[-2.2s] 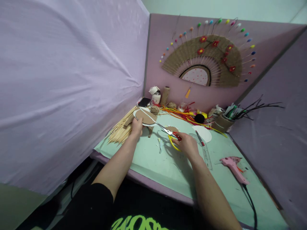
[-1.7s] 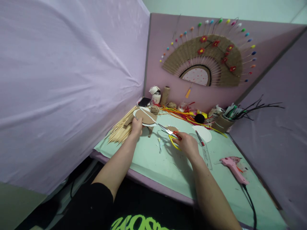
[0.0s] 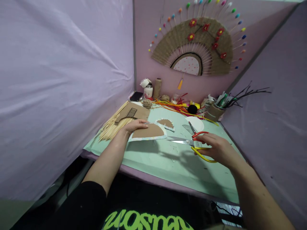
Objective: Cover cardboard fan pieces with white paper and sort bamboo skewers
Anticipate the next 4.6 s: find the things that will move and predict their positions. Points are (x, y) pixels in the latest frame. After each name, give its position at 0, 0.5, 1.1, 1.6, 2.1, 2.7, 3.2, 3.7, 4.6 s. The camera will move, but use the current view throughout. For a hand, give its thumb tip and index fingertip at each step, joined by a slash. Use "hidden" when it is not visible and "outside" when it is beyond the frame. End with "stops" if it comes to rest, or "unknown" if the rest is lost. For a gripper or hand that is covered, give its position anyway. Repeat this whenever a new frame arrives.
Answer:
large cardboard semicircle with white paper edge: (148, 132) (148, 132) (148, 133) (148, 133) (149, 127) (149, 122) (147, 117) (147, 127) (146, 130)
scissors with red and yellow handles: (191, 143) (190, 144) (190, 143) (191, 144) (195, 136) (180, 131) (180, 131) (182, 125) (175, 131)
left hand: (149, 127)/(150, 125) (149, 127)/(151, 126) (149, 128)/(151, 127) (149, 128)/(151, 127) (149, 123)/(150, 121) (146, 123)/(148, 117) (144, 119)/(147, 112) (148, 123)/(151, 120) (149, 125)/(151, 122)
right hand: (197, 146)/(194, 141) (195, 148)/(193, 141) (196, 146)/(194, 141) (197, 147)/(194, 142) (199, 140)/(200, 135) (181, 134)/(184, 135) (182, 134)/(185, 134) (181, 128)/(183, 126) (175, 136)/(177, 128)

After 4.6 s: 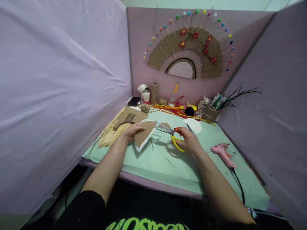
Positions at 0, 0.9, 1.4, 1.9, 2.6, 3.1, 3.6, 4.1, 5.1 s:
large cardboard semicircle with white paper edge: (144, 134) (144, 137) (143, 137) (145, 133) (143, 122) (143, 123) (143, 124) (143, 125) (142, 120)
left hand: (147, 129)/(149, 126) (146, 131)/(150, 128) (146, 132)/(150, 129) (146, 127)/(148, 125) (140, 121)/(142, 116) (142, 120)/(142, 117) (142, 121)/(143, 118) (144, 122)/(144, 119) (140, 118)/(140, 114)
right hand: (173, 139)/(174, 131) (173, 143)/(177, 139) (174, 143)/(179, 141) (175, 135)/(181, 134) (172, 136)/(175, 129) (172, 137)/(174, 130) (172, 137)/(172, 132) (170, 139)/(171, 134) (176, 133)/(180, 130)

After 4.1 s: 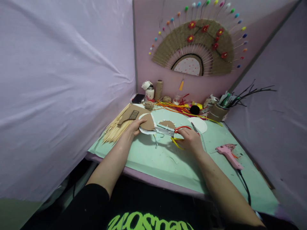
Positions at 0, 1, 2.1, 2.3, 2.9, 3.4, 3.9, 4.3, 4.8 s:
large cardboard semicircle with white paper edge: (147, 123) (146, 118) (175, 127) (174, 141) (168, 145) (168, 140) (167, 135) (168, 131) (169, 132)
scissors with red and yellow handles: (173, 134) (182, 129) (190, 135) stops
pink hot glue gun: (229, 155) (229, 155) (229, 155) (229, 155) (229, 155) (229, 155) (229, 152) (224, 138) (174, 138)
left hand: (148, 120)/(148, 117) (144, 116)/(144, 112) (164, 123)/(169, 121) (159, 120)/(171, 131) (172, 134)/(174, 140) (170, 135)/(171, 131) (164, 132)/(166, 127) (167, 129)/(166, 122) (170, 132)/(169, 126)
right hand: (174, 137)/(175, 132) (180, 131)/(184, 129) (186, 124)/(185, 121) (182, 130)/(179, 128) (175, 135)/(172, 133) (185, 127)/(183, 123) (222, 152)/(230, 155) (216, 142)/(208, 138) (173, 147)/(170, 139)

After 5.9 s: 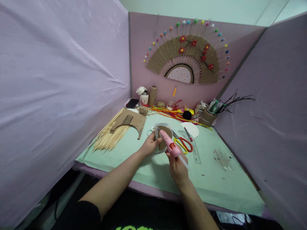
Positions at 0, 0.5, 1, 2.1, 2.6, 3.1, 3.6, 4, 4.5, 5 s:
large cardboard semicircle with white paper edge: (164, 138) (164, 138) (163, 138) (162, 137) (161, 136) (164, 140) (170, 152) (169, 152) (166, 153) (166, 149)
pink hot glue gun: (170, 144) (172, 143) (175, 143) (178, 143) (179, 143) (212, 152) (214, 156) stops
left hand: (165, 138)/(164, 132) (165, 138)/(164, 131) (164, 138)/(164, 130) (162, 137)/(162, 130) (161, 136)/(161, 129) (161, 136)/(161, 129) (167, 153)/(172, 147) (170, 154)/(172, 149) (170, 152)/(170, 147) (168, 147)/(170, 143)
right hand: (168, 152)/(166, 147) (170, 152)/(168, 146) (172, 151)/(171, 145) (175, 150)/(174, 146) (176, 151)/(174, 146) (210, 153)/(216, 154) (164, 133)/(163, 138) (166, 133)/(167, 141) (165, 135)/(167, 140) (168, 131)/(171, 139)

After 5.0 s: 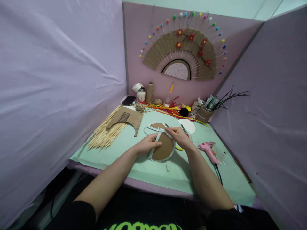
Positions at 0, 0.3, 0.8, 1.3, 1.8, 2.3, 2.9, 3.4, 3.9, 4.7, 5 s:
large cardboard semicircle with white paper edge: (162, 146) (162, 145) (161, 143) (162, 147) (161, 142) (159, 140) (157, 138) (157, 138) (154, 133) (155, 132) (156, 132)
pink hot glue gun: (209, 151) (209, 151) (209, 151) (209, 151) (209, 151) (209, 151) (209, 151) (209, 151) (209, 149) (198, 138) (170, 137)
left hand: (164, 145)/(166, 140) (164, 144)/(166, 138) (163, 141)/(163, 136) (165, 146)/(165, 141) (162, 140)/(163, 134) (158, 135)/(157, 128) (149, 124)/(154, 124) (153, 127)/(154, 127) (150, 130)/(149, 123) (155, 130)/(151, 122) (157, 132)/(154, 122)
right hand: (165, 128)/(167, 136) (163, 131)/(165, 136) (163, 130)/(164, 135) (161, 130)/(163, 134) (162, 129)/(165, 134) (170, 125)/(165, 128) (162, 136)/(164, 133) (162, 135)/(164, 133) (205, 148)/(211, 148) (193, 141)/(188, 141) (165, 144)/(160, 139)

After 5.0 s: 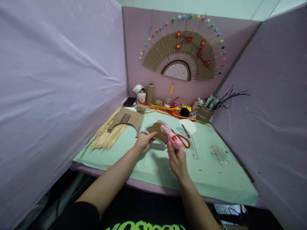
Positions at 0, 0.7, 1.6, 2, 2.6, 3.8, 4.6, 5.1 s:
pink hot glue gun: (171, 137) (168, 136) (168, 136) (171, 136) (174, 136) (177, 138) (177, 140) (208, 146)
left hand: (159, 132)/(155, 123) (160, 132)/(157, 123) (159, 133)/(157, 123) (159, 132)/(156, 124) (159, 132)/(156, 124) (156, 130)/(152, 122) (155, 129)/(149, 121) (154, 130)/(154, 123)
right hand: (167, 144)/(162, 139) (166, 141)/(164, 136) (166, 141)/(164, 137) (168, 142)/(166, 138) (170, 142)/(168, 140) (173, 142)/(171, 136) (174, 144)/(171, 141) (207, 146)/(214, 148)

